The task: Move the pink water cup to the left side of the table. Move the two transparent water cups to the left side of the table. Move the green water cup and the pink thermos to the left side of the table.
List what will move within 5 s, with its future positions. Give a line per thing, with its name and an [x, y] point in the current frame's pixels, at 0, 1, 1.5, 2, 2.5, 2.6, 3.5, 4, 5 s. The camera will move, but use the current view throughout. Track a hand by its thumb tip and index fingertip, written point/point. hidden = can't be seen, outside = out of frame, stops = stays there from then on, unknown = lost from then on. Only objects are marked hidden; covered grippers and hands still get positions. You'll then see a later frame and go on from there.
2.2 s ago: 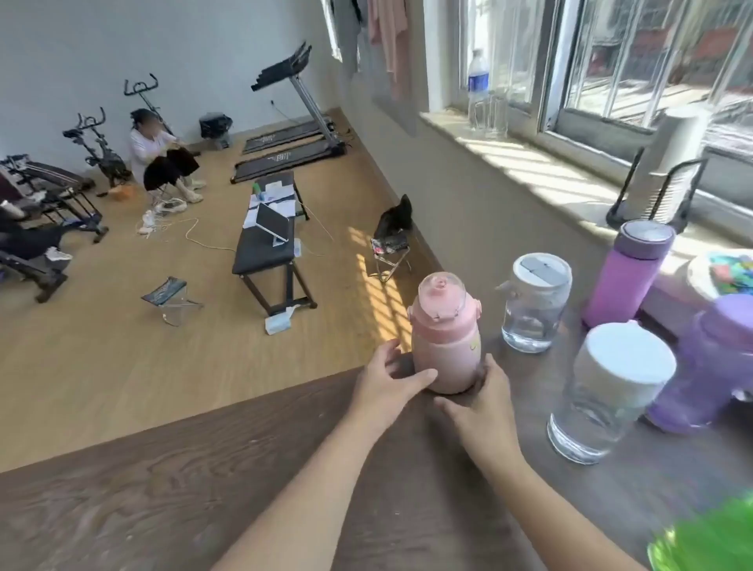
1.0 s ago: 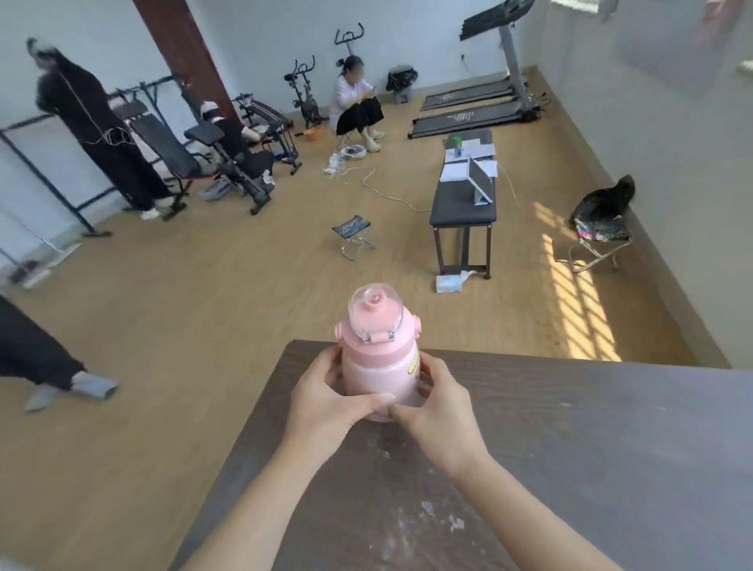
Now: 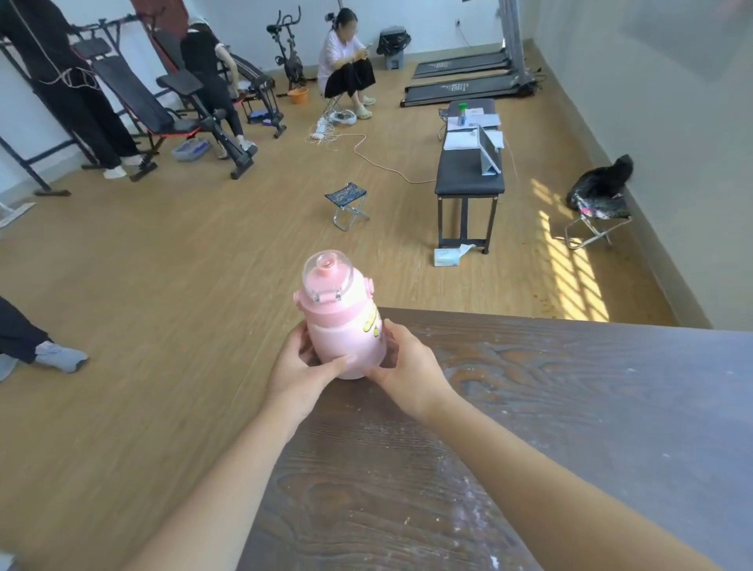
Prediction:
short transparent cup with white and grey flip lid: outside outside outside outside [546, 438] [458, 483] [262, 552] [280, 549] hidden
tall transparent cup with white lid: outside outside outside outside [673, 391] [586, 404] [309, 383] [310, 398] [310, 398]
left hand: [355, 366]/[326, 328] outside outside outside [564, 498]/[506, 442] [490, 538]/[436, 479] outside/[279, 541] outside/[269, 566] outside
right hand: [366, 365]/[381, 323] outside outside outside [637, 463]/[658, 411] [553, 478]/[577, 423] [310, 444]/[337, 396] [365, 467]/[380, 405] outside

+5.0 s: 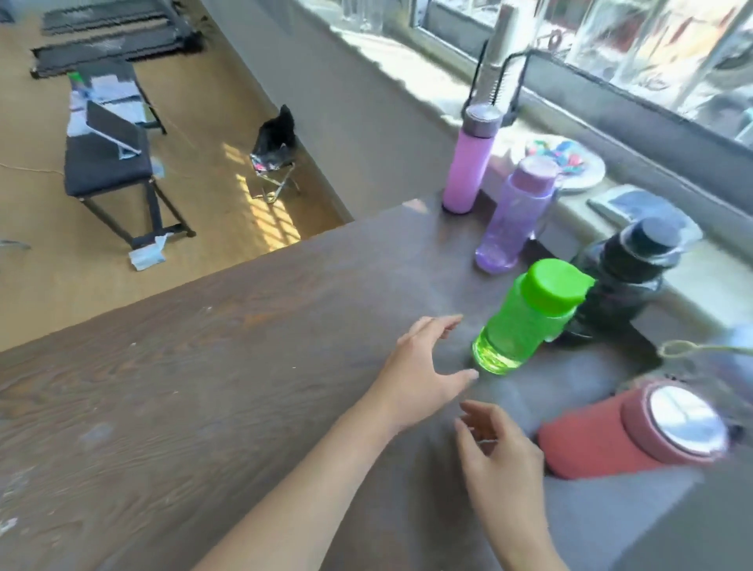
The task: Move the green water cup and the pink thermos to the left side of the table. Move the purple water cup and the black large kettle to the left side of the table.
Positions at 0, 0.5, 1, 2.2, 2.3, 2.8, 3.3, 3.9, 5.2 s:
green water cup: [529, 318] [530, 311] [321, 350] outside outside outside outside outside outside
pink thermos with steel top: [629, 433] [629, 433] [506, 396] outside outside outside outside outside outside
translucent purple water cup: [516, 215] [516, 215] [516, 215] hidden hidden hidden hidden hidden [523, 200]
large black kettle bottle: [618, 280] [618, 280] [618, 280] hidden hidden hidden hidden hidden [604, 289]
left hand: [472, 373]/[459, 317] [527, 361]/[501, 311] [346, 396]/[318, 359] outside outside outside outside outside [537, 247]/[498, 210]
right hand: [457, 425]/[456, 410] [539, 460]/[591, 490] [436, 436]/[469, 406] outside outside outside outside outside [557, 305]/[639, 300]

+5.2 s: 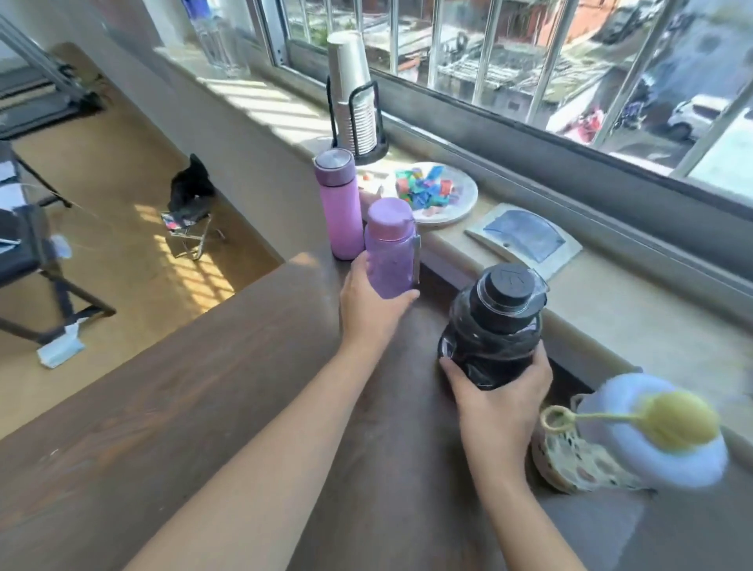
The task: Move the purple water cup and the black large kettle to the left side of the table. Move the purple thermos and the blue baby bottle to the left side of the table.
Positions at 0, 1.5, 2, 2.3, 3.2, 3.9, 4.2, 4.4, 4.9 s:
translucent purple water cup: [391, 248] outside outside outside outside stops
large black kettle bottle: [494, 327] outside outside outside outside stops
purple thermos with steel top: [340, 205] [340, 205] [340, 205] [340, 205] [340, 205] [340, 205] [341, 202] [338, 198] [334, 230]
baby bottle with blue lid and yellow cap: [624, 438] [624, 438] [624, 438] [624, 438] [624, 438] [624, 438] [624, 439] [626, 437] [535, 399]
left hand: [419, 293]/[374, 258] outside outside outside [89, 561]/[51, 529] [367, 282]/[314, 260] [389, 254]/[331, 234] [377, 234]/[329, 221] [364, 256]/[334, 246]
right hand: [445, 362]/[529, 335] outside outside outside [163, 522]/[161, 503] [530, 491]/[603, 520] [540, 468]/[621, 443] [552, 443]/[600, 405] [455, 444]/[508, 408]

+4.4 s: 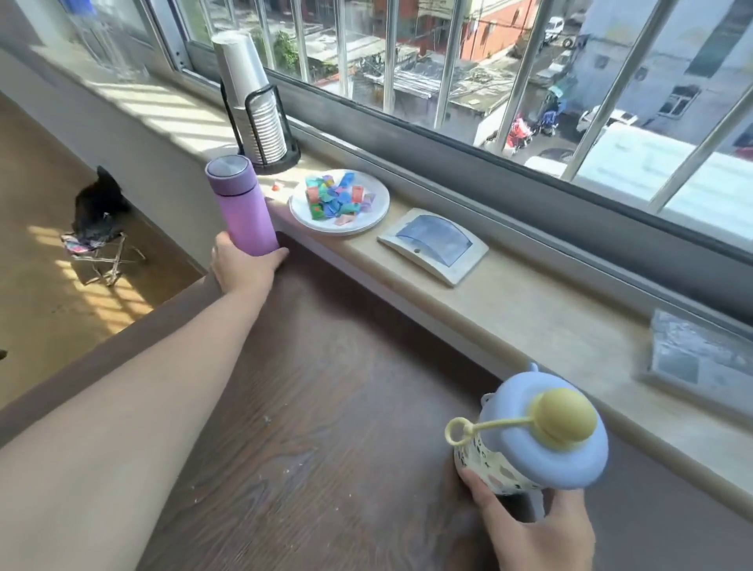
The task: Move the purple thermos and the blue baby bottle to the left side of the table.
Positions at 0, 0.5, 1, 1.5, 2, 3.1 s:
purple thermos with steel top: [244, 210] [237, 245] outside hidden hidden hidden
baby bottle with blue lid and yellow cap: [529, 436] [449, 408] [101, 525] outside hidden outside
left hand: [289, 246]/[237, 235] [273, 271]/[240, 262] outside unknown
right hand: [461, 454]/[509, 405] [370, 468]/[426, 418] outside/[91, 559] outside unknown

